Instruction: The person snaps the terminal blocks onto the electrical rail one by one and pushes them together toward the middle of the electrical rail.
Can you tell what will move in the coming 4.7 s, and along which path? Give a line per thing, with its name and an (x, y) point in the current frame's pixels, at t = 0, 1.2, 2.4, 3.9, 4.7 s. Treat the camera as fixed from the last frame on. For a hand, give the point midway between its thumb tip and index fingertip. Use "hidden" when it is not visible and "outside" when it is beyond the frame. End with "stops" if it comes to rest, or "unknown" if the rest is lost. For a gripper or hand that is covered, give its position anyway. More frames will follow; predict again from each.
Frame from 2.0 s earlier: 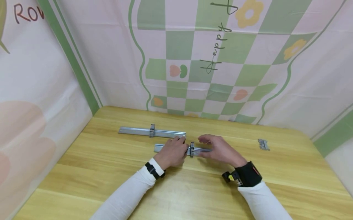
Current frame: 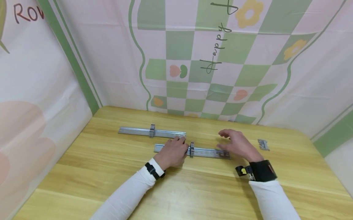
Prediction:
right hand: (225, 140) (233, 138) (240, 136) (248, 136) (253, 136)

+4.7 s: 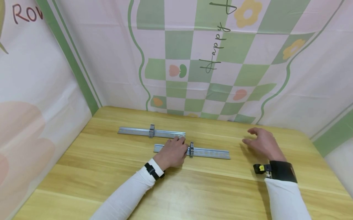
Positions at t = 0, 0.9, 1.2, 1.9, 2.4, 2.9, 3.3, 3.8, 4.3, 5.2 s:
right hand: (252, 136) (257, 136) (259, 136) (264, 138) (266, 139) stops

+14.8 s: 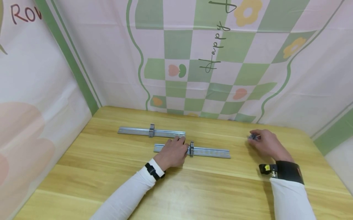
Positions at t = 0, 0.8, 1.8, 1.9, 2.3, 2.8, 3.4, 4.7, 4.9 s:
small grey terminal block: (253, 137) (245, 135) (235, 135) (235, 135) (234, 135) (230, 135) (222, 136) stops
right hand: (256, 136) (249, 133) (240, 133) (240, 133) (240, 133) (236, 135) (230, 136) (226, 135) (226, 135)

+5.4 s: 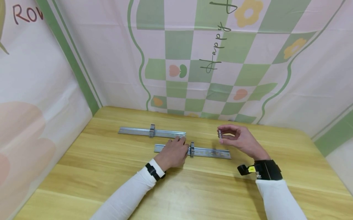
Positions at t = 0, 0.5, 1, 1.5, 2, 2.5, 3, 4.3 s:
small grey terminal block: (220, 135) (219, 136) (219, 137) (218, 136) (217, 137) (215, 138) (212, 140) (206, 142)
right hand: (227, 135) (226, 135) (225, 136) (225, 137) (224, 138) (223, 139) (219, 141) (213, 145)

